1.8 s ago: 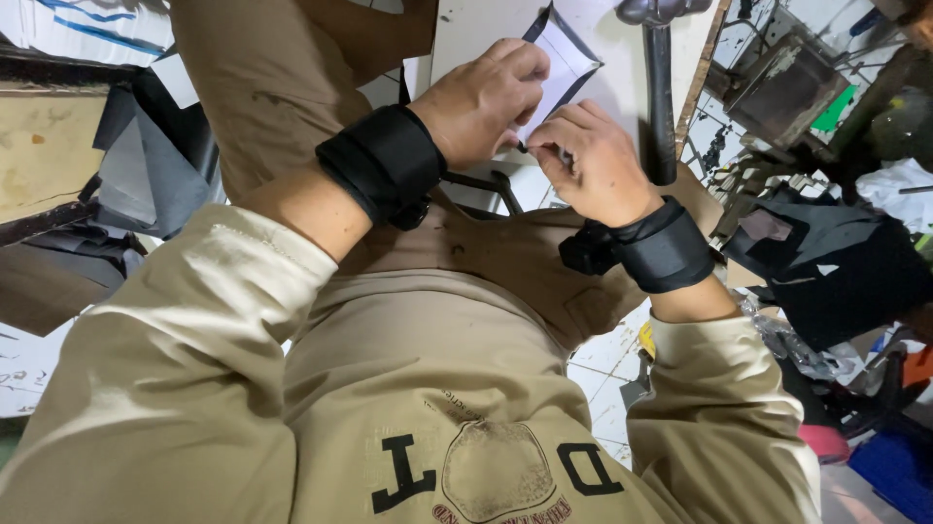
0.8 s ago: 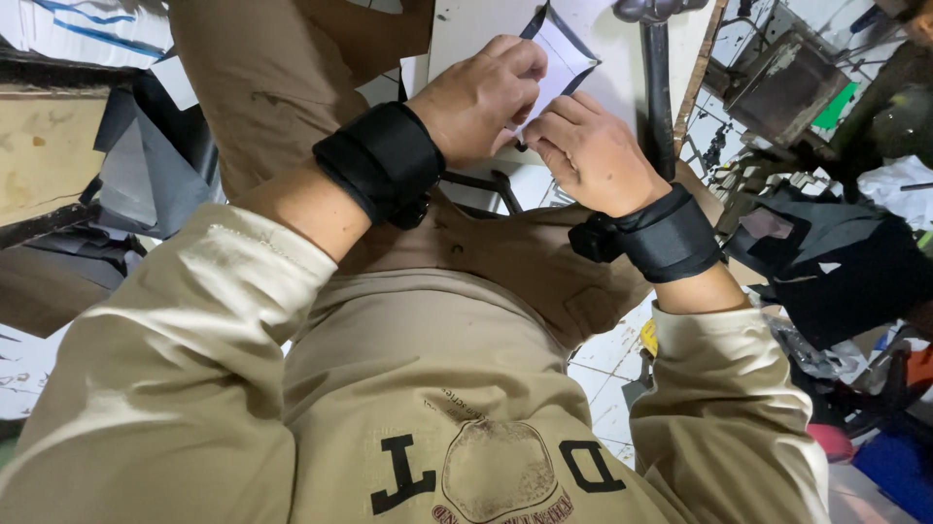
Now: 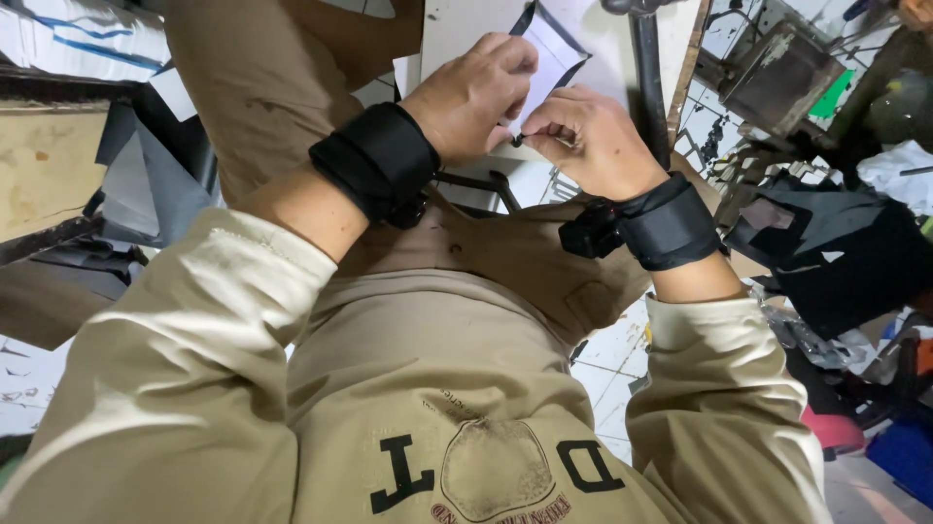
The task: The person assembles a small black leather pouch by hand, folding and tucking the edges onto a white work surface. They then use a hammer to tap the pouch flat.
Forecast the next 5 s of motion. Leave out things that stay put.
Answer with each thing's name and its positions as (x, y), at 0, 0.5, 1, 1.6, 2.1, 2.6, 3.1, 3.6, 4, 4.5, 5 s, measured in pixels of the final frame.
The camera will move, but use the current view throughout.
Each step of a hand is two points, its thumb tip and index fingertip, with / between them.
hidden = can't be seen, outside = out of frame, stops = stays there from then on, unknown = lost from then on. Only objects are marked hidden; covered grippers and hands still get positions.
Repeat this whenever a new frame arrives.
small black leather pouch with white lining: (544, 67) (544, 68) (543, 68) (529, 75) (540, 73) (540, 70) (603, 106) (671, 107) (719, 142) (764, 179) (654, 145)
ball-peen hammer: (647, 55) (647, 55) (647, 55) (560, 161) (550, 156) (628, 86) (674, 82) (771, 53) stops
left hand: (509, 134)/(504, 116) (512, 134)/(502, 117) (508, 127)/(503, 114) (491, 113)/(495, 113) (497, 110)/(502, 110) (502, 111)/(520, 104) (583, 91)/(640, 59) (634, 83)/outside (683, 109)/(720, 44) (740, 152)/(776, 103) (619, 113)/(633, 64)
right hand: (532, 142)/(533, 133) (532, 139)/(533, 135) (540, 131)/(554, 101) (556, 184)/(576, 172) (550, 176)/(570, 159) (623, 123)/(635, 106) (635, 110)/(678, 55) (706, 102)/(773, 59) (765, 142)/(824, 116) (800, 177)/(863, 154) (646, 179)/(657, 155)

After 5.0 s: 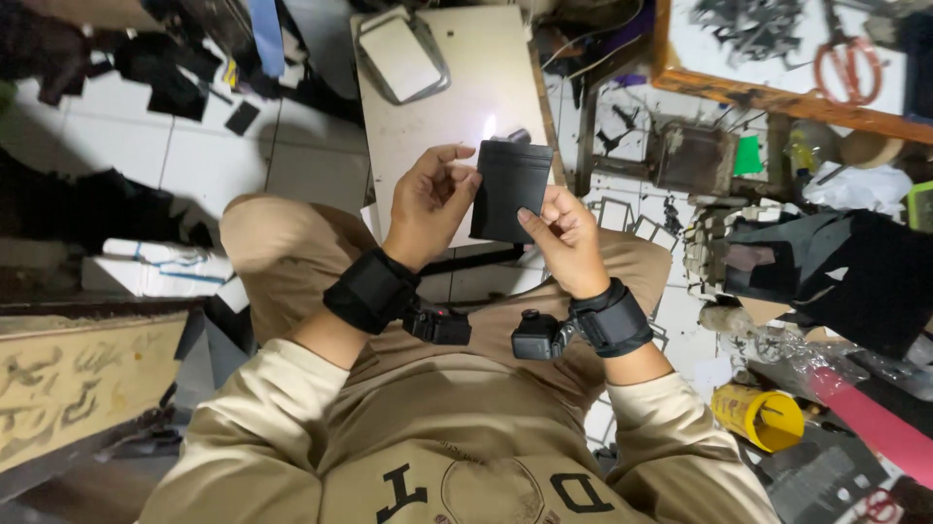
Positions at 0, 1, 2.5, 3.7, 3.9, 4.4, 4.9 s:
small black leather pouch with white lining: (512, 191) (427, 218) (431, 212) (433, 210) (427, 207) (426, 204) (424, 214)
left hand: (474, 179)/(470, 152) (437, 246)/(435, 220) (442, 230)/(434, 216) (442, 241)/(438, 230) (444, 244)/(439, 240) (442, 243)/(436, 239) (440, 237)/(435, 228)
right hand: (523, 214)/(523, 198) (452, 252)/(451, 242) (452, 241)/(456, 235) (455, 245)/(457, 236) (455, 243)/(450, 237) (455, 236)/(455, 233) (447, 256)/(437, 246)

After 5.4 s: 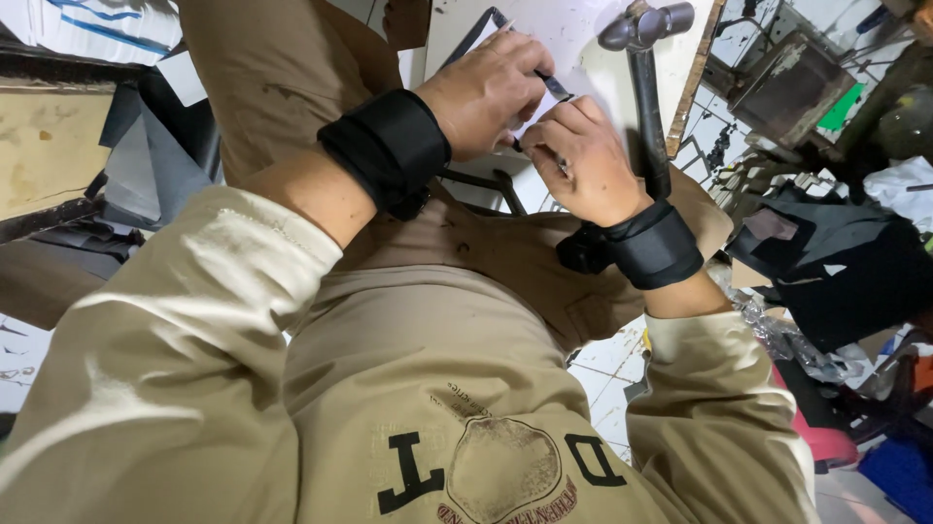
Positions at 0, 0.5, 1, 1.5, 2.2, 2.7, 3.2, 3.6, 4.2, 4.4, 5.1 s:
small black leather pouch with white lining: (522, 87) (526, 85) (530, 84) (529, 86) (529, 88) (536, 88) (522, 105) (574, 104) (693, 133) (688, 134) (572, 84)
ball-peen hammer: (644, 82) (644, 82) (644, 82) (644, 82) (605, 111) (555, 156) (628, 109) (670, 85) (668, 92) stops
left hand: (515, 132)/(514, 118) (520, 120)/(528, 103) (522, 134)/(524, 107) (519, 132)/(531, 104) (506, 120)/(510, 108) (505, 107)/(517, 105) (495, 154)/(519, 113) (551, 111)/(567, 95) (670, 120)/(675, 49) (669, 126)/(701, 18) (546, 125)/(565, 117)
right hand: (536, 153)/(527, 147) (534, 159)/(529, 145) (539, 153)/(537, 145) (541, 141)/(540, 135) (610, 144)/(621, 111) (568, 181)/(568, 142) (624, 135)/(641, 92) (658, 117)/(684, 87) (715, 131)/(716, 82) (706, 130)/(702, 85) (590, 141)/(604, 111)

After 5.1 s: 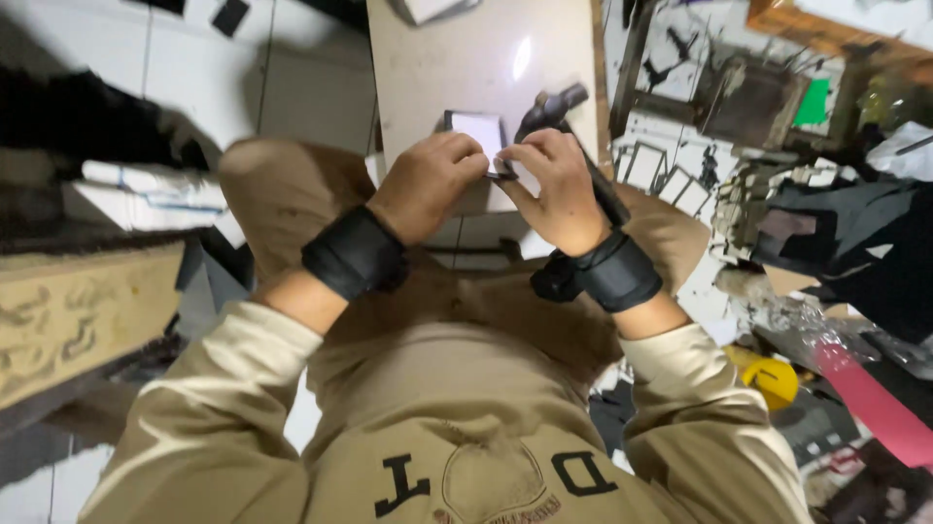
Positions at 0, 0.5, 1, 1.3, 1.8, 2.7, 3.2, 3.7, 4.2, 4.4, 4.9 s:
left hand: (470, 178)/(480, 168) (469, 198)/(468, 180) (472, 196)/(465, 183) (470, 182)/(469, 174) (469, 193)/(473, 185) (474, 192)/(463, 184) (471, 192)/(459, 192) (474, 185)/(471, 178) (467, 192)/(461, 158) (467, 192)/(461, 164) (463, 183)/(465, 156)
right hand: (507, 180)/(505, 155) (495, 208)/(495, 197) (494, 210)/(495, 202) (489, 198)/(496, 190) (487, 197)/(486, 190) (485, 201)/(477, 187) (485, 195)/(479, 190) (494, 198)/(489, 195) (478, 199)/(470, 194) (481, 198)/(473, 195) (485, 198)/(478, 190)

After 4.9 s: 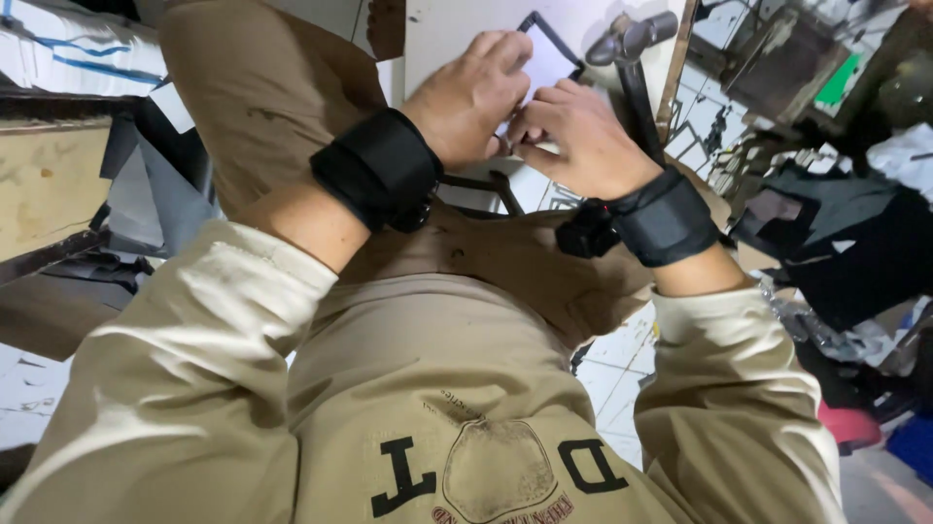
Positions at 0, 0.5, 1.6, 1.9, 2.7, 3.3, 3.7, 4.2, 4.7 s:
small black leather pouch with white lining: (542, 70) (533, 73) (529, 79) (531, 79) (574, 78) (539, 63) (543, 67) (546, 62) (541, 58)
ball-peen hammer: (634, 84) (634, 84) (531, 151) (534, 156) (646, 119) (626, 23) (622, 12) (621, 49) (601, 87)
left hand: (497, 129)/(510, 96) (500, 142)/(506, 104) (479, 119)/(494, 113) (475, 112)/(493, 112) (611, 30)/(617, 13) (531, 79)/(534, 61) (547, 71)/(534, 77) (545, 65)/(536, 68) (547, 47)/(531, 53)
right hand: (526, 154)/(521, 143) (523, 149)/(518, 140) (535, 176)/(549, 158) (537, 178)/(551, 155) (644, 141)/(655, 125) (635, 60)/(650, 12) (628, 49)/outside (630, 87)/(651, 32) (616, 121)/(627, 74)

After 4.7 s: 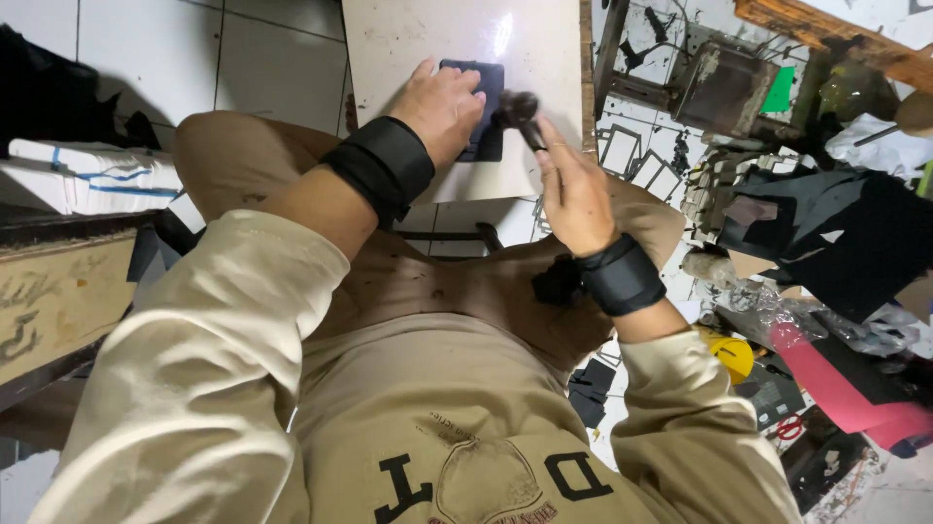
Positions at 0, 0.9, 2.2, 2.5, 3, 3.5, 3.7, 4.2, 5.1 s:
small black leather pouch with white lining: (477, 112) (469, 140) (477, 140) (481, 137) (467, 122) (480, 124) (478, 125) (474, 120) (475, 111)
ball-peen hammer: (528, 128) (545, 147) (533, 155) (522, 178) (566, 109) (551, 90) (542, 89) (536, 105) (515, 163)
left hand: (478, 103)/(468, 109) (454, 139)/(446, 75) (465, 151)/(471, 117) (469, 152)/(478, 103) (464, 112)/(443, 86) (476, 128)/(472, 121) (468, 139)/(474, 117) (463, 140)/(471, 108) (462, 136)/(465, 108)
right hand: (544, 155)/(542, 116) (557, 172)/(557, 140) (551, 177)/(547, 142) (538, 197)/(531, 163) (574, 137)/(574, 108) (560, 123)/(565, 82) (554, 117)/(554, 83) (548, 130)/(546, 95) (531, 186)/(526, 154)

